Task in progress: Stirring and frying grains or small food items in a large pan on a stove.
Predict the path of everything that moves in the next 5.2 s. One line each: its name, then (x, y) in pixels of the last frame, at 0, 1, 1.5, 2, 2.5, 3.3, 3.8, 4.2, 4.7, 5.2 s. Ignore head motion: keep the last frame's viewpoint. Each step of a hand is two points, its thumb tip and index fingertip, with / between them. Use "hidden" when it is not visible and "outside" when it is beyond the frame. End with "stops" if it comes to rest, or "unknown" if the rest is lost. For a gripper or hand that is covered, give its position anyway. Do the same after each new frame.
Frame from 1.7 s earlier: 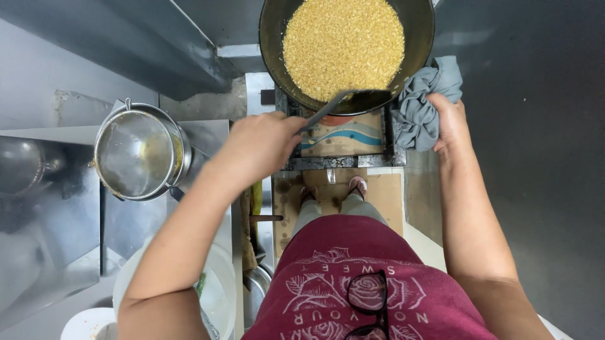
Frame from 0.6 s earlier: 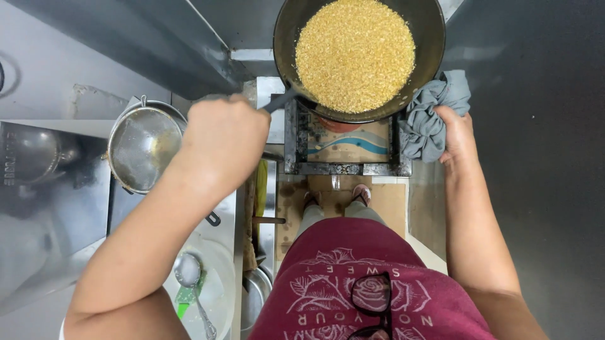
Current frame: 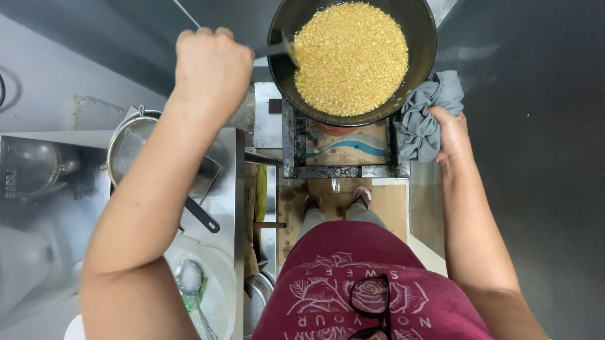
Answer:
dark grey slotted spatula: (268, 51) (312, 86) (326, 55) (306, 103) (294, 114) (338, 64) (318, 107) (279, 119) (306, 63) (323, 91)
left hand: (226, 68)/(233, 72) (281, 125)/(288, 114) (305, 92)/(310, 82) (270, 139)/(279, 128) (257, 146)/(266, 137) (322, 104)/(325, 91) (280, 147)/(290, 136) (243, 150)/(251, 142) (285, 101)/(289, 88) (297, 134)/(305, 119)

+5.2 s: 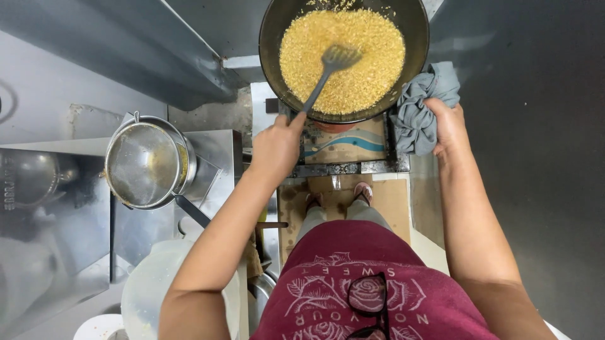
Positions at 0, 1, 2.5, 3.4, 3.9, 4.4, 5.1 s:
dark grey slotted spatula: (319, 88) (286, 129) (306, 23) (249, 102) (264, 43) (254, 72) (310, 105)
left hand: (294, 132)/(301, 117) (251, 149)/(258, 140) (280, 47)/(287, 42) (191, 118)/(207, 124) (217, 70)/(227, 64) (204, 80)/(223, 83) (271, 124)/(279, 117)
right hand: (416, 99)/(430, 93) (419, 100)/(433, 93) (424, 103)/(423, 96) (427, 100)/(425, 91) (428, 101)/(425, 95) (429, 98)/(427, 96) (416, 97)/(431, 90)

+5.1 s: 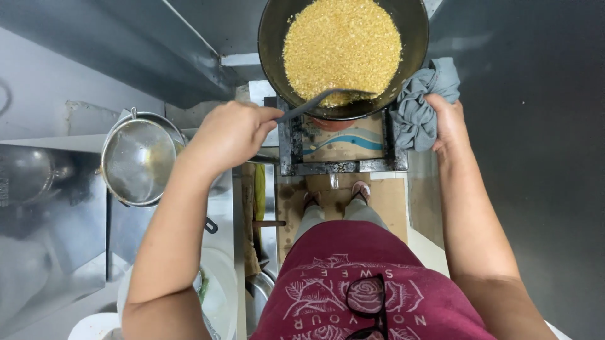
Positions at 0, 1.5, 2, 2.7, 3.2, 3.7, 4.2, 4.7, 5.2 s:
dark grey slotted spatula: (311, 104) (267, 65) (285, 70) (305, 96) (297, 94) (270, 59) (316, 79) (311, 85) (296, 61)
grey-blue cloth: (423, 104) (427, 230) (415, 263) (414, 258) (415, 256) (415, 259) (415, 257) stops
left hand: (272, 123)/(280, 116) (259, 102)/(256, 86) (264, 98)/(266, 90) (275, 121)/(280, 110) (267, 124)/(272, 112) (251, 96)/(250, 88) (283, 118)/(288, 104) (284, 120)/(288, 106) (270, 103)/(272, 90)
right hand: (417, 98)/(432, 91) (427, 214)/(447, 228) (415, 254)/(437, 268) (413, 250)/(435, 259) (413, 247)/(435, 257) (412, 251)/(435, 260) (413, 248)/(435, 257) stops

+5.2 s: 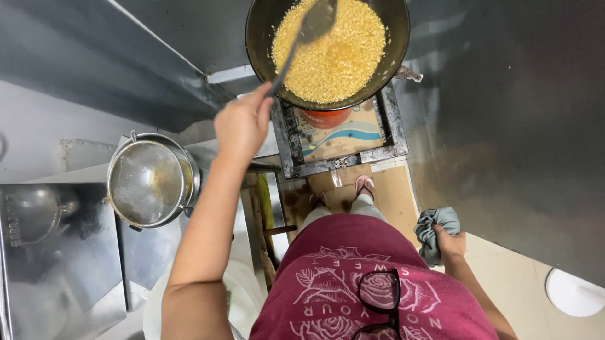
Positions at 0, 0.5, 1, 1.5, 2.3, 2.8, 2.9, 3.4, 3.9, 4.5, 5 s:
dark grey slotted spatula: (291, 55) (286, 58) (301, 55) (300, 67) (288, 78) (280, 61) (281, 59) (305, 84) (309, 63) (293, 76) (299, 91)
grey-blue cloth: (435, 231) (436, 236) (435, 231) (436, 231) (434, 230) (434, 229) (435, 228) (432, 227) (432, 223) (429, 214) (429, 211)
left hand: (272, 100)/(272, 87) (259, 87)/(262, 80) (276, 101)/(277, 89) (275, 109)/(278, 97) (263, 113)/(265, 103) (258, 111)/(260, 97) (254, 111)/(258, 99) (274, 120)/(285, 108) (284, 107)/(293, 91) (278, 125)/(282, 114) (290, 141)/(294, 126)
right hand: (431, 224)/(454, 229) (433, 229)/(456, 234) (432, 223)/(454, 228) (431, 223)/(454, 230) (428, 222)/(451, 227) (428, 221)/(453, 226) (428, 222)/(452, 226) (426, 219)/(449, 223) (427, 215)/(451, 219) (425, 206)/(447, 209) (424, 205)/(444, 209)

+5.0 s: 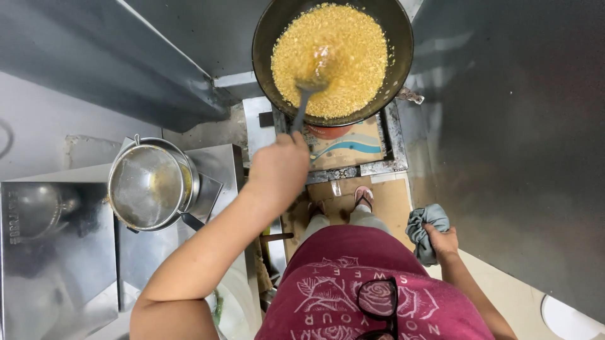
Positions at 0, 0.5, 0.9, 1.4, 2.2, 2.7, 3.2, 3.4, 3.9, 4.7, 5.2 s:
dark grey slotted spatula: (302, 107) (312, 111) (302, 107) (309, 110) (306, 83) (303, 87) (316, 90) (290, 96) (333, 110) (267, 61) (284, 34)
grey-blue cloth: (426, 229) (426, 229) (426, 229) (422, 227) (427, 200) (436, 118) (422, 103) stops
left hand: (291, 155)/(296, 140) (305, 156)/(309, 141) (295, 155)/(297, 143) (303, 153)/(303, 146) (301, 127)/(300, 117) (296, 135)/(300, 121) (296, 142)/(306, 121) (260, 129)/(266, 123) (304, 141)/(310, 131) (255, 96)/(257, 91) (264, 59)/(268, 55)
right hand: (421, 223)/(442, 228) (420, 223)/(440, 226) (422, 222)/(441, 225) (418, 220)/(438, 223) (420, 186)/(428, 191) (447, 102)/(431, 100) (416, 94)/(435, 89) (414, 90)/(430, 86) (413, 92)/(425, 89) (414, 94)/(426, 90) (421, 99)/(423, 92)

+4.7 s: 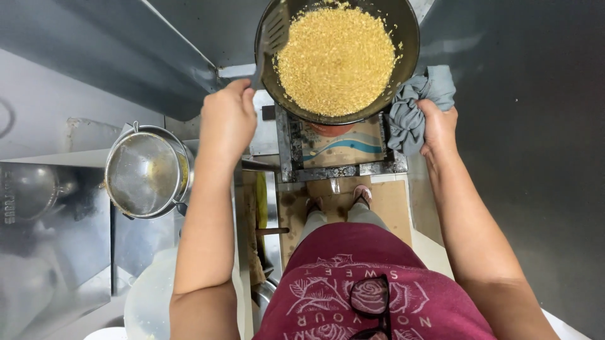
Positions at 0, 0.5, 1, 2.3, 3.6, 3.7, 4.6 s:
dark grey slotted spatula: (261, 57) (280, 29) (337, 43) (261, 55) (315, 106) (325, 97) (299, 92)
left hand: (247, 91)/(250, 86) (259, 54)/(264, 50) (295, 56)/(304, 59) (204, 89)/(218, 82) (280, 143)/(286, 133) (292, 133)/(297, 122) (284, 138)/(290, 125)

